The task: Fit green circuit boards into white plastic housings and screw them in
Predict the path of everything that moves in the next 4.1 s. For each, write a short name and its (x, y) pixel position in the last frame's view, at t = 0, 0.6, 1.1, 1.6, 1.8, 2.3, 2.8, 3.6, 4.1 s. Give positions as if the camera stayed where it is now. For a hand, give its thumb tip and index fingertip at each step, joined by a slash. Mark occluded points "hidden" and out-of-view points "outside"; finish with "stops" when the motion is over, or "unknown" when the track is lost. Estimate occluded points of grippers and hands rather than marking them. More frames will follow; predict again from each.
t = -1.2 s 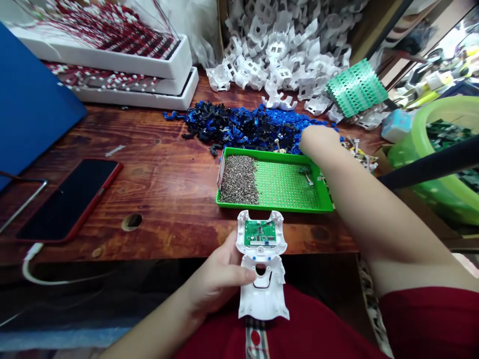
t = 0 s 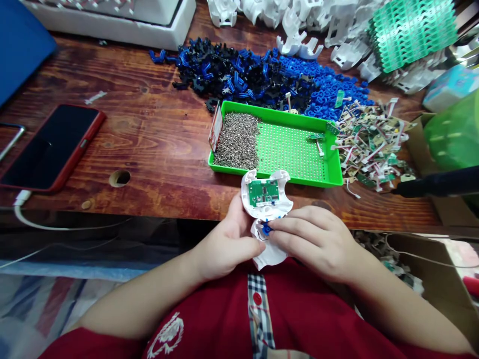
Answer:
white plastic housing with green circuit board: (266, 216) (267, 218) (264, 215) (261, 213) (262, 213) (262, 213) (270, 222) (287, 204) (288, 154)
small blue plastic button: (266, 227) (267, 229) (264, 224) (258, 223) (259, 223) (260, 222) (268, 233) (287, 214) (289, 162)
small green circuit board with ribbon cable: (316, 139) (316, 139) (316, 139) (316, 139) (316, 139) (316, 139) (328, 127) (364, 95) (357, 104)
left hand: (270, 249)/(266, 190) (267, 251)/(271, 197) (268, 245)/(268, 194) (275, 230)/(266, 197) (275, 228)/(266, 196) (277, 226)/(266, 195) (276, 235)/(244, 188) (274, 170)/(277, 155) (276, 128)/(276, 127)
right hand: (286, 245)/(270, 237) (279, 242)/(272, 235) (280, 253)/(270, 234) (272, 244)/(264, 229) (272, 245)/(263, 231) (294, 233)/(287, 219) (308, 129)/(314, 142) (355, 104)/(351, 79) (349, 112)/(351, 82)

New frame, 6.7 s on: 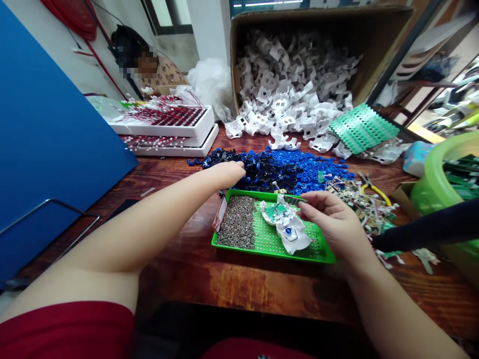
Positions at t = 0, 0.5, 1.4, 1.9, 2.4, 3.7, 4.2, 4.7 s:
small green circuit board with ribbon cable: (293, 197) (295, 196) (281, 205) (279, 208) (277, 207) (273, 207) (272, 207) (293, 193)
black plastic bracket: hidden hidden (280, 214) (277, 216) (276, 214) (274, 216) (276, 217) (295, 195)
left hand: (239, 179)/(242, 180) (234, 173)/(235, 172) (283, 217)/(277, 214) (279, 218)/(274, 216) (279, 217)/(274, 218) (275, 211)/(273, 210) (276, 211)/(272, 213) (296, 252)/(280, 237)
right hand: (302, 207)/(302, 199) (305, 205)/(306, 199) (294, 212)/(291, 202) (290, 215)/(288, 207) (287, 221)/(281, 206) (279, 227)/(277, 206) (277, 227)/(277, 208) (298, 202)/(299, 194)

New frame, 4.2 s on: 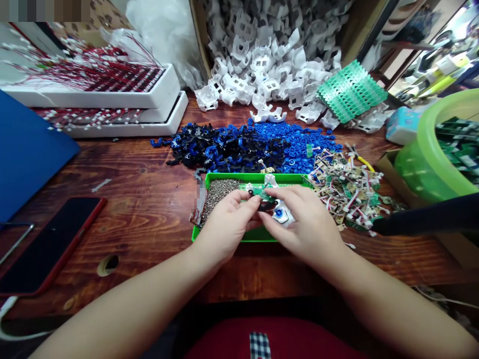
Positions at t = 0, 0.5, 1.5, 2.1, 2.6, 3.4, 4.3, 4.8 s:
white plastic housing with green circuit board: (278, 208) (275, 205) (268, 193) (269, 192) (267, 198) (269, 195) (271, 194) (261, 212)
small blue plastic button: (278, 212) (279, 213) (266, 203) hidden hidden hidden hidden hidden
small green circuit board with ribbon cable: (260, 192) (283, 173) (294, 182) (271, 206) (266, 212) (268, 208) (266, 211) (259, 226)
black plastic bracket: (264, 203) (286, 175) (299, 181) (276, 217) (273, 220) (269, 214) (266, 214) (266, 239)
left hand: (264, 197)/(260, 199) (289, 239)/(269, 223) (277, 225)/(264, 188) (283, 234)/(256, 182) (283, 226)/(269, 181) (273, 214)/(270, 185) (278, 219)/(279, 197) (276, 242)/(276, 223)
right hand: (266, 215)/(266, 193) (289, 184)/(289, 173) (302, 203)/(309, 171) (285, 227)/(282, 199) (286, 234)/(275, 209) (288, 208)/(277, 195) (282, 212)/(275, 194) unknown

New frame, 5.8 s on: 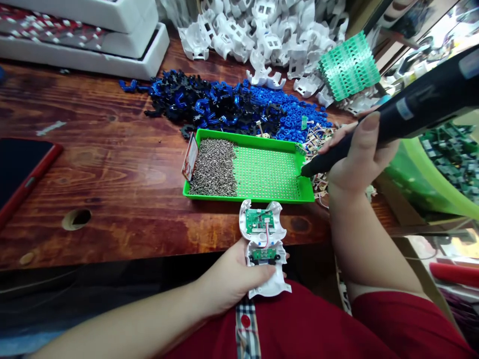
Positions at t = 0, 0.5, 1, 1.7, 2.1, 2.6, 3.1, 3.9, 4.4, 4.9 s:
black electric screwdriver: (400, 116) (394, 113) (390, 206) (376, 183) (379, 190) (394, 198) (399, 112) (390, 110) (385, 174) (379, 254)
left hand: (283, 271)/(281, 247) (285, 268)/(280, 245) (283, 266)/(277, 242) (282, 265)/(276, 241) (281, 265)/(276, 238) (279, 264)/(279, 247) (281, 270)/(277, 247) (281, 270)/(278, 242) (283, 273)/(283, 244) (282, 272)/(283, 241)
right hand: (370, 120)/(364, 119) (352, 119)/(356, 124) outside/(426, 153) (394, 165)/(357, 166) (354, 194)/(347, 181) unknown

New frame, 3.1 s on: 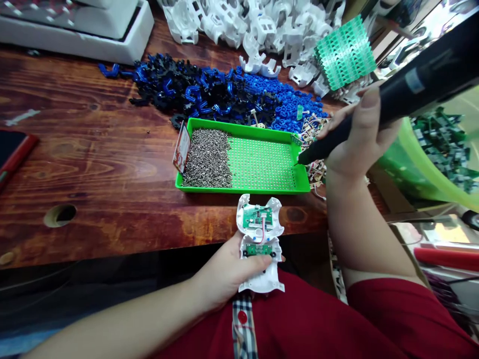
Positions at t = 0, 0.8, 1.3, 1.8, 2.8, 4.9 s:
black electric screwdriver: (397, 97) (387, 95) (376, 151) (355, 254) (386, 139) hidden
right hand: (370, 98)/(361, 98) (351, 102)/(352, 103) unknown

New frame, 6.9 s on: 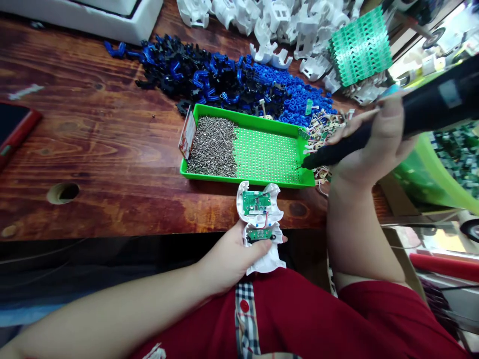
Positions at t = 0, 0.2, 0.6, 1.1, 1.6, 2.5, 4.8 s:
black electric screwdriver: (397, 119) (388, 157) (351, 161) (341, 164) (333, 169) (406, 118) hidden
left hand: (278, 241)/(276, 221) (279, 244)/(279, 225) (279, 246)/(278, 223) (278, 246)/(274, 218) (276, 247)/(272, 218) (278, 249)/(276, 223) (271, 258)/(279, 217)
right hand: (397, 103)/(398, 102) outside/(462, 102) unknown

